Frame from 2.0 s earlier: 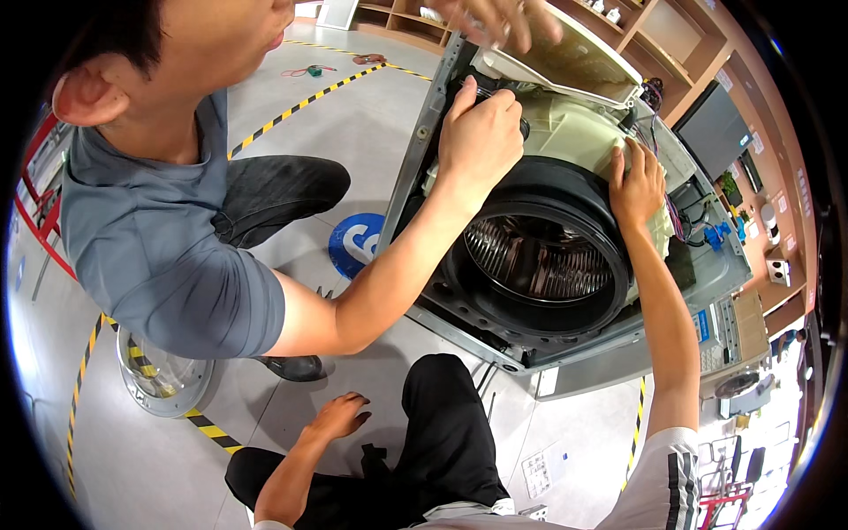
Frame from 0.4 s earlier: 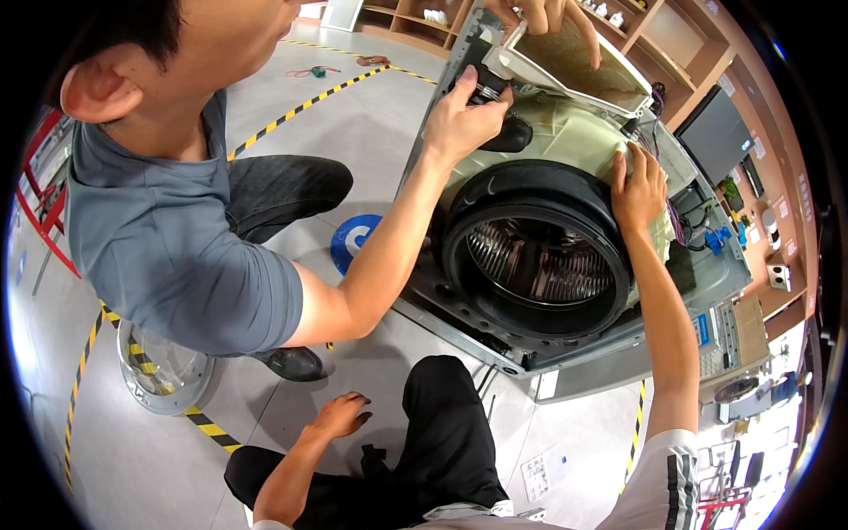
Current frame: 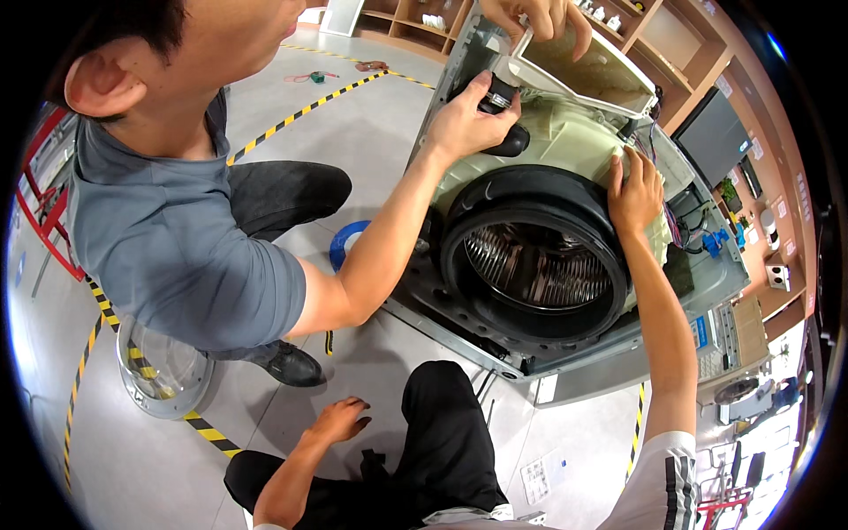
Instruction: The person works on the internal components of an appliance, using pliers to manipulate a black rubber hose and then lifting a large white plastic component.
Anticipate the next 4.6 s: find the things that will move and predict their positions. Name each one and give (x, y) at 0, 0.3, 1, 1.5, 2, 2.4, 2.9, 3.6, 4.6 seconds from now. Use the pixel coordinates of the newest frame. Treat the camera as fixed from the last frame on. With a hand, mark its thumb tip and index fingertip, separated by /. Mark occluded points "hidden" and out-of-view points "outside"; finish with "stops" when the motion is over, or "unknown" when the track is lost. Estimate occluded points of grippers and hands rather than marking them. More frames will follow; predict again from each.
yellow and black pliers: (329, 341) (329, 341) (329, 341) (329, 341) (329, 341) (319, 322) (326, 183) (451, 147) (473, 137)
black rubber hose: (501, 131) (506, 128) (502, 127) (481, 136) stops

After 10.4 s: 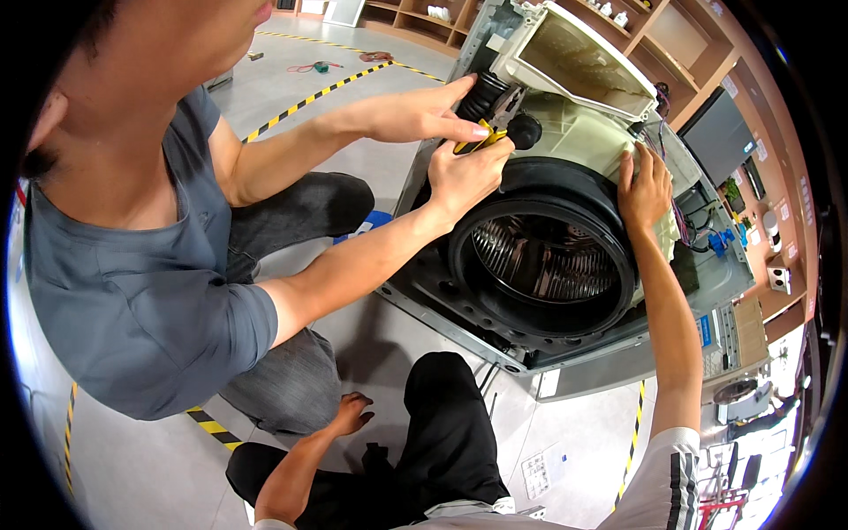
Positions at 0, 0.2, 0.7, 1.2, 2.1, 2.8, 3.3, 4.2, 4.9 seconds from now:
yellow and black pliers: (494, 125) (495, 125) (496, 127) (497, 129) (505, 131) (505, 131) (506, 127) hidden (497, 153)
black rubber hose: (485, 106) (483, 109) (489, 110) (494, 108) (490, 118) (487, 118) (485, 118) (482, 119) (488, 123)
white plastic detergent dispenser housing: (578, 64) (578, 64) (581, 66) (587, 63) (591, 61) (595, 60) (595, 61) (588, 61) (578, 68)

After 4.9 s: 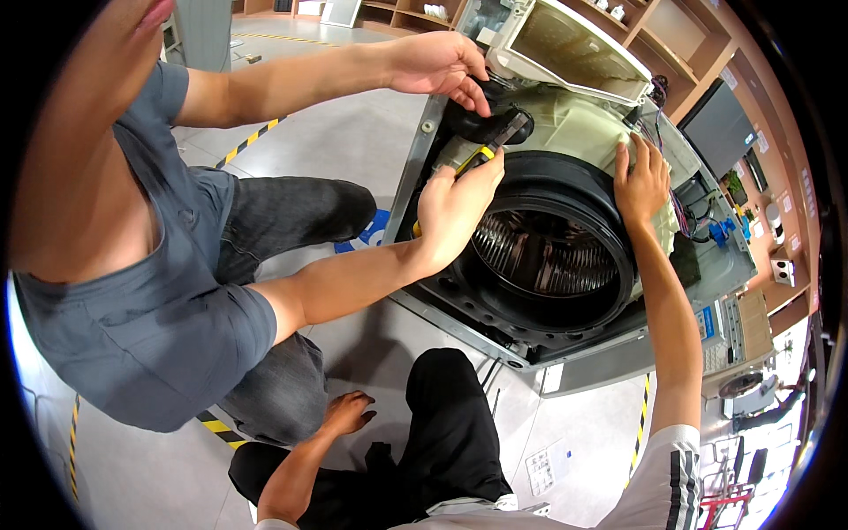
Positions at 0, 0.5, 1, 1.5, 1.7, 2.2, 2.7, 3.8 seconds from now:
yellow and black pliers: (492, 146) (423, 171) (318, 109) (329, 115) (386, 143) (446, 126) (475, 109) (480, 114)
white plastic detergent dispenser housing: (572, 52) (572, 52) (572, 52) (572, 52) (572, 52) (549, 51) (556, 49) (569, 54)
left hand: (373, 416)/(371, 398) (372, 415)/(370, 401) (370, 419)/(368, 404) (357, 421)/(355, 410) stops

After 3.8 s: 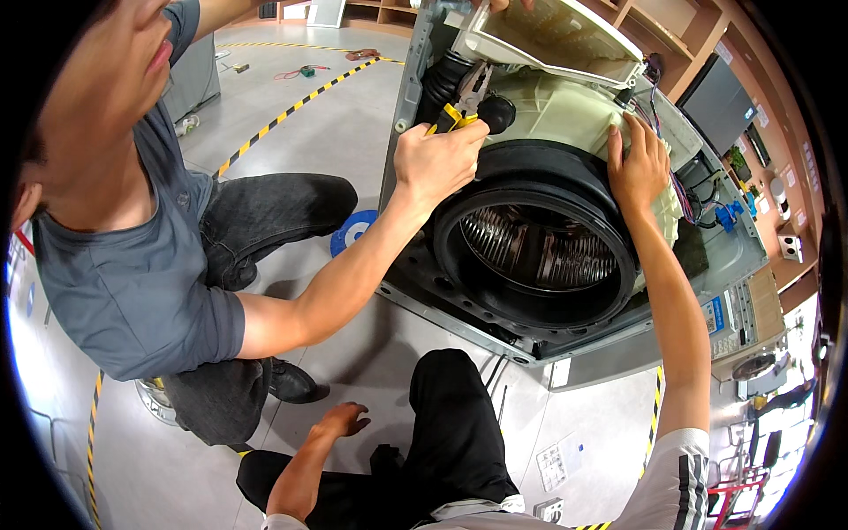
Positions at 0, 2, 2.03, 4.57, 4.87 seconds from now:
white plastic detergent dispenser housing: (556, 38) (548, 34) (548, 35) (535, 34) (535, 35)

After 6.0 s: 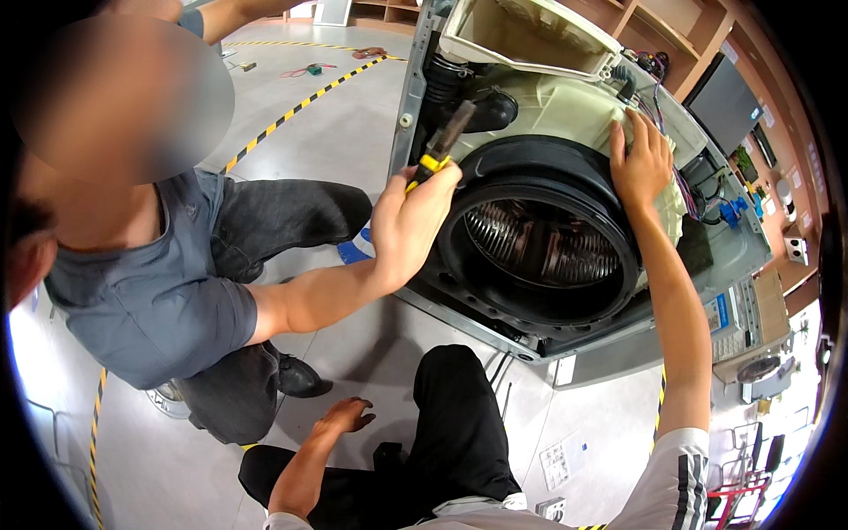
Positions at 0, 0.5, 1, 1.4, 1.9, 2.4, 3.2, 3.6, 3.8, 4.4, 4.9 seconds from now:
yellow and black pliers: (437, 152) (344, 196) (337, 183) (361, 97) (449, 99) (467, 105) (459, 97) (450, 102) (448, 113) (447, 133) (376, 251)
black rubber hose: (452, 103) (452, 103) (452, 103) (452, 103) (479, 111) (464, 88) (478, 105) (480, 109) (465, 107) (456, 106) (455, 108)
white plastic detergent dispenser housing: (530, 36) (539, 46) (540, 46) (541, 44) (544, 46) (561, 48) (553, 44) (531, 50) (517, 50) (509, 44) (482, 46)
left hand: (372, 418)/(369, 405) (371, 418)/(368, 406) (372, 418)/(369, 406) (371, 416)/(368, 404) (373, 416)/(370, 404) (372, 415)/(369, 404) (367, 433)/(359, 417) (371, 445)/(359, 428) (373, 445)/(359, 427) (371, 449)/(358, 425) (377, 433)/(369, 426)
right hand: (616, 123)/(629, 110) (614, 122)/(628, 110) (616, 123)/(629, 111) (616, 123)/(628, 111) (617, 123)/(629, 111) (617, 124)/(629, 112) (615, 124)/(628, 111) (613, 128)/(627, 112) (610, 133)/(627, 111) (603, 137)/(624, 110) (603, 135)/(625, 109)

